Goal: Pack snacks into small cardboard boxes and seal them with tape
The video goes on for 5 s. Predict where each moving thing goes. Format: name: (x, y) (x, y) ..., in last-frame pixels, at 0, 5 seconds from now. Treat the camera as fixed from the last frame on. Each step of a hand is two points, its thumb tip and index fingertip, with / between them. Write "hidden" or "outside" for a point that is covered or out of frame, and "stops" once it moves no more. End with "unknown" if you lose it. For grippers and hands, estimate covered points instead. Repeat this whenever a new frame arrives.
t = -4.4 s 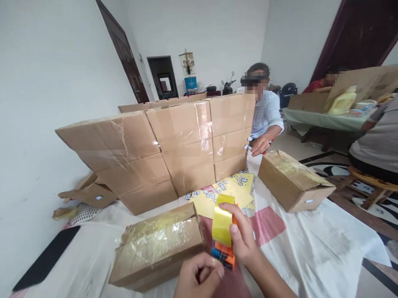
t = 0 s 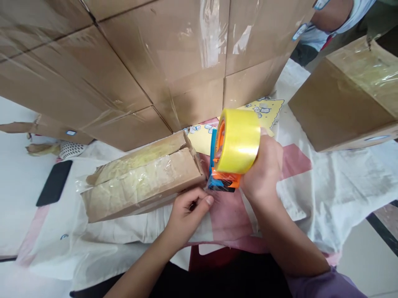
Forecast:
left hand: (211, 196)/(207, 210) outside

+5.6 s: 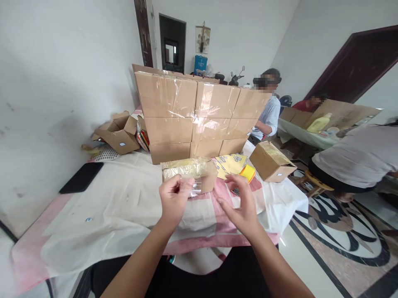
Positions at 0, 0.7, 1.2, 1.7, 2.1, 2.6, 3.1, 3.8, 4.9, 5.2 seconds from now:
strip of clear tape: (200, 184) (228, 180) (249, 153) (205, 170) (187, 165) (170, 167) (168, 170) (172, 169) (167, 170) (172, 170)
left hand: (191, 179)/(184, 195) (233, 213)/(230, 198) (232, 214)/(224, 224) (204, 180)/(200, 170) (183, 173)/(182, 168) (167, 174)/(164, 167) (169, 175)/(166, 168) (167, 171)/(168, 162) (161, 164)/(160, 163) (167, 167)/(168, 168)
right hand: (220, 198)/(228, 179) (232, 168)/(227, 169) (248, 154)/(243, 160) (211, 166)/(211, 174) (190, 156)/(186, 164) (172, 160)/(172, 166) (171, 165)/(173, 169) (175, 157)/(174, 166) (170, 163)/(170, 165) (173, 162)/(173, 162)

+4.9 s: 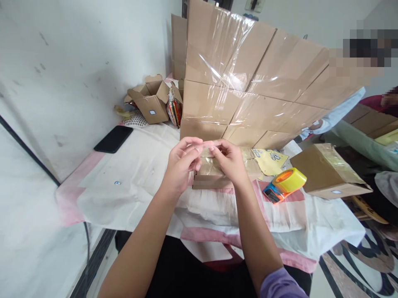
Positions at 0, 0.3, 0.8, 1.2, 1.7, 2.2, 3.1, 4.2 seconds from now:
strip of clear tape: (206, 155) (212, 155) (209, 156) (213, 153) (213, 158) (213, 163) (212, 162) (206, 159)
left hand: (205, 147)/(202, 144) (210, 152)/(210, 154) (211, 156)/(208, 164) (214, 160)/(208, 169) (210, 166)/(196, 167) (213, 170)/(207, 174) (209, 173)/(204, 175) (197, 165)/(184, 166)
right hand: (210, 146)/(208, 149) (213, 145)/(210, 145) (214, 151)/(209, 144) (218, 137)/(214, 133) (221, 143)/(218, 149) (219, 158)/(217, 158) (217, 155)/(219, 158) (212, 149)/(217, 154)

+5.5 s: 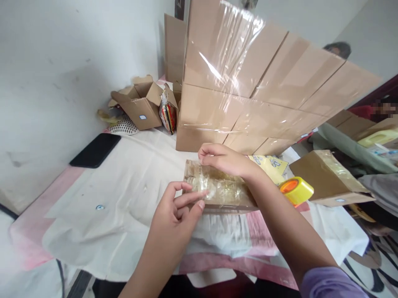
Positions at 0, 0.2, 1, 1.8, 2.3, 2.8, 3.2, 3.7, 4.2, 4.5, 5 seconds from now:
strip of clear tape: (205, 178) (203, 175) (210, 177) (206, 193) (191, 186) (193, 180) (195, 176) (197, 179) (191, 181) stops
left hand: (203, 197)/(188, 193) (211, 218)/(200, 210) (191, 202)/(174, 189) (204, 214)/(204, 223) (202, 212)/(203, 225) unknown
right hand: (201, 160)/(203, 162) (205, 156)/(207, 159) (215, 174)/(225, 177) (216, 167)/(222, 174) (192, 166)/(198, 169) (193, 164)/(196, 166) (196, 165)/(196, 165) (194, 165)/(195, 165) (203, 164)/(196, 165) (193, 166)/(195, 164) (186, 166)/(191, 163)

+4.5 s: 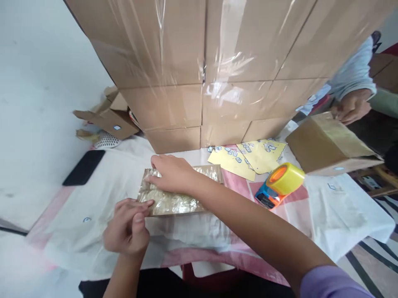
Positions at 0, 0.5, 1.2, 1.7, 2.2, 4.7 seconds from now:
small taped cardboard box: (180, 190) (180, 190) (188, 210) (251, 175) (331, 147) (305, 128)
left hand: (142, 211)/(147, 212) (132, 225)/(144, 222) (136, 212)/(139, 209) (162, 199)/(153, 188) (176, 196)/(175, 193) (130, 115)/(121, 116)
right hand: (146, 174)/(153, 171) (140, 176)/(154, 169) (218, 262)/(210, 187) (330, 226)/(310, 168) (336, 156)/(378, 147) (293, 154)/(294, 151)

